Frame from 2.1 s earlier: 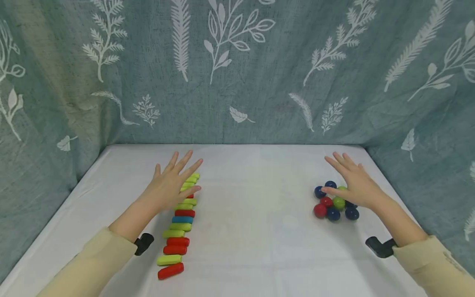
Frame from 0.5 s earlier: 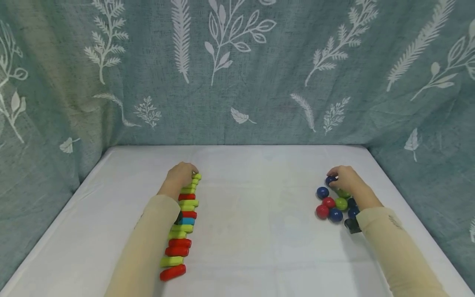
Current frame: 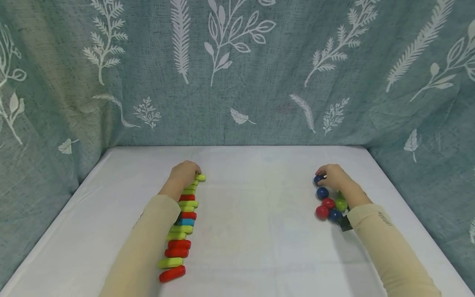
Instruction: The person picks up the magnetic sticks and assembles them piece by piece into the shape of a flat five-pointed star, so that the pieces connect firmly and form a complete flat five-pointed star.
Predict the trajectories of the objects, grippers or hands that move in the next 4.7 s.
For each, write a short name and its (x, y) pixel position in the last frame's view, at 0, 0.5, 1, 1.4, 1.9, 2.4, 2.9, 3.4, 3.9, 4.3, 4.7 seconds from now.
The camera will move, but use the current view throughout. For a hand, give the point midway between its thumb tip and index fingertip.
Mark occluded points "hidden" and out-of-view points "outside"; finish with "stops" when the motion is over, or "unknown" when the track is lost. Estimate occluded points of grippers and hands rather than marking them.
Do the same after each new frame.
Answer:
lime green magnetic stick: (200, 177) (209, 179) (216, 185) (229, 192) (244, 197) (247, 200) (248, 206) (254, 209) (259, 209) stops
dark blue magnetic ball: (318, 180) (302, 186) (287, 192) (275, 193) (263, 196) (259, 197) stops
left hand: (190, 173) (199, 176) (206, 184) (218, 191) (233, 195) (235, 198) (238, 200) (205, 177) (183, 177) (183, 180) (191, 178)
right hand: (305, 178) (289, 184) (274, 190) (264, 191) (253, 193) (248, 194) (249, 192) stops

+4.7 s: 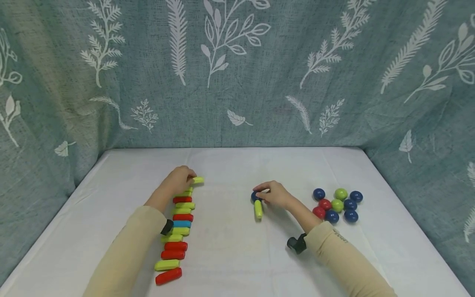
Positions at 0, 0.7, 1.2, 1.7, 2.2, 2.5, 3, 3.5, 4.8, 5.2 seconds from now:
lime green magnetic stick: (258, 210) (260, 209) (260, 207) (259, 204) (257, 204) (253, 197) stops
dark blue magnetic ball: (255, 196) (253, 196) (251, 195) (248, 195) (244, 196) (239, 194) stops
lime green magnetic stick: (197, 180) (233, 198) (242, 200) (240, 201) (235, 210) stops
dark blue magnetic ball: (318, 194) (318, 194) (318, 194) (318, 194) (318, 194) (318, 194) (318, 193) (306, 192) (267, 196) (266, 196)
left hand: (188, 179) (223, 198) (233, 195) (235, 195) (236, 195) (231, 193) stops
right hand: (246, 191) (242, 190) (241, 189) (256, 182) (287, 178) (298, 180) (301, 189) (292, 187) (257, 192) (256, 191)

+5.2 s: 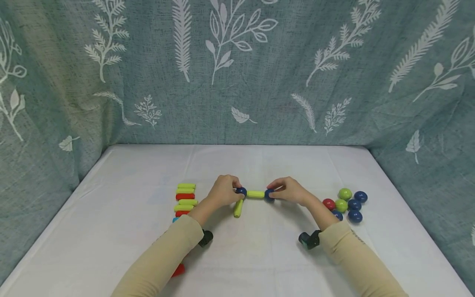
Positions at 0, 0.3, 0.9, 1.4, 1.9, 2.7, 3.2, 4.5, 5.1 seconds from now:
lime green magnetic stick: (255, 194) (255, 193) (247, 197) (246, 201) (246, 203) stops
dark blue magnetic ball: (241, 193) (240, 195) (243, 210) (247, 216) stops
lime green magnetic stick: (238, 208) (241, 211) (257, 219) (263, 219) stops
dark blue magnetic ball: (269, 195) (268, 191) (251, 186) (246, 189) stops
lime green magnetic stick: (186, 186) (186, 186) (186, 186) (186, 186) (186, 186) (189, 186) (193, 182) (260, 183) (254, 187)
left hand: (234, 192) (232, 194) (236, 209) (240, 214) (227, 201) (179, 183) (184, 180) (247, 183) (239, 188)
right hand: (259, 190) (263, 187) (255, 203) (255, 216) stops

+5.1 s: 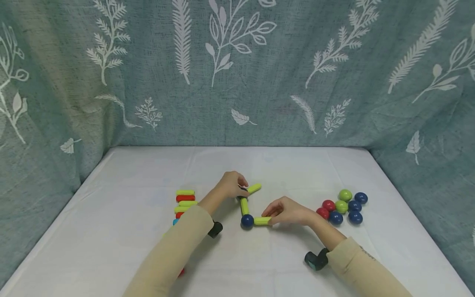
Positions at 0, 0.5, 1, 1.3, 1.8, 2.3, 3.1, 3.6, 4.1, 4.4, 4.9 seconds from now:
dark blue magnetic ball: (361, 198) (361, 198) (361, 198) (361, 198) (361, 198) (360, 198) (350, 183) (313, 181) (283, 185) (273, 185) (266, 185)
right hand: (256, 217) (269, 203) (306, 188) (327, 184) (345, 186) (347, 193) (336, 181) (300, 178) (273, 183) (263, 183) (255, 182)

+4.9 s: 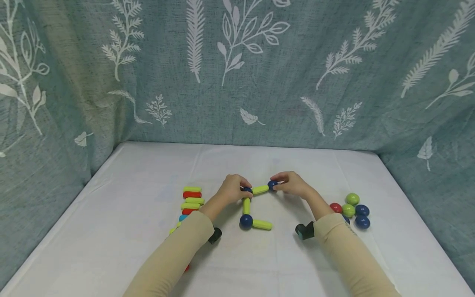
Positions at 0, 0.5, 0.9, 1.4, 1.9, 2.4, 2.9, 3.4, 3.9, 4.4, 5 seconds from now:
lime green magnetic stick: (246, 206) (248, 208) (252, 214) (261, 216) (268, 218) stops
dark blue magnetic ball: (246, 221) (250, 223) (261, 226) (276, 222) (282, 219) stops
lime green magnetic stick: (263, 224) (266, 224) (275, 222) (284, 208) stops
dark blue magnetic ball: (247, 192) (246, 193) (243, 199) (247, 210) (250, 216) stops
lime green magnetic stick: (260, 190) (259, 189) (252, 191) (246, 196) (248, 204) stops
dark blue magnetic ball: (272, 186) (270, 184) (258, 181) (243, 185) (240, 190) stops
lime green magnetic stick: (192, 189) (192, 189) (192, 189) (192, 189) (192, 189) (192, 189) (192, 189) (195, 189) (194, 184) (217, 174) (251, 179)
left hand: (243, 190) (242, 191) (239, 199) (241, 207) (245, 212) (237, 207) (195, 181) (185, 185) (183, 182) (206, 173) (238, 179)
right hand: (262, 182) (268, 183) (275, 195) (269, 217) (271, 215) stops

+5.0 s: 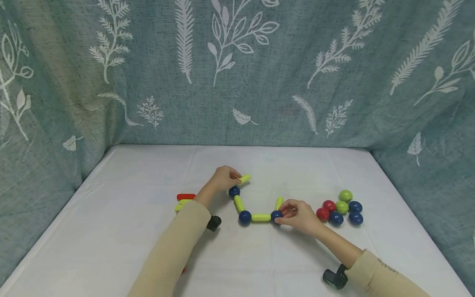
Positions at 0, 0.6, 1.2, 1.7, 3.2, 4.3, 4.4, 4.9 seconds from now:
lime green magnetic stick: (260, 218) (260, 218) (267, 215) (273, 210) stops
dark blue magnetic ball: (276, 217) (276, 217) (278, 207) (279, 198) stops
lime green magnetic stick: (279, 203) (279, 203) (273, 195) (269, 189) stops
dark blue magnetic ball: (245, 218) (245, 218) (253, 223) (265, 222) stops
lime green magnetic stick: (238, 203) (238, 203) (240, 214) (249, 219) stops
dark blue magnetic ball: (234, 191) (233, 194) (228, 204) (234, 215) stops
lime green magnetic stick: (245, 179) (244, 183) (233, 193) (233, 200) stops
red magnetic stick: (186, 196) (186, 196) (186, 196) (186, 196) (187, 196) (229, 178) (234, 180) (240, 182)
left hand: (232, 179) (232, 184) (224, 195) (226, 208) (176, 194) (217, 178) (220, 180) (226, 183)
right hand: (267, 214) (268, 213) (269, 204) (271, 195) stops

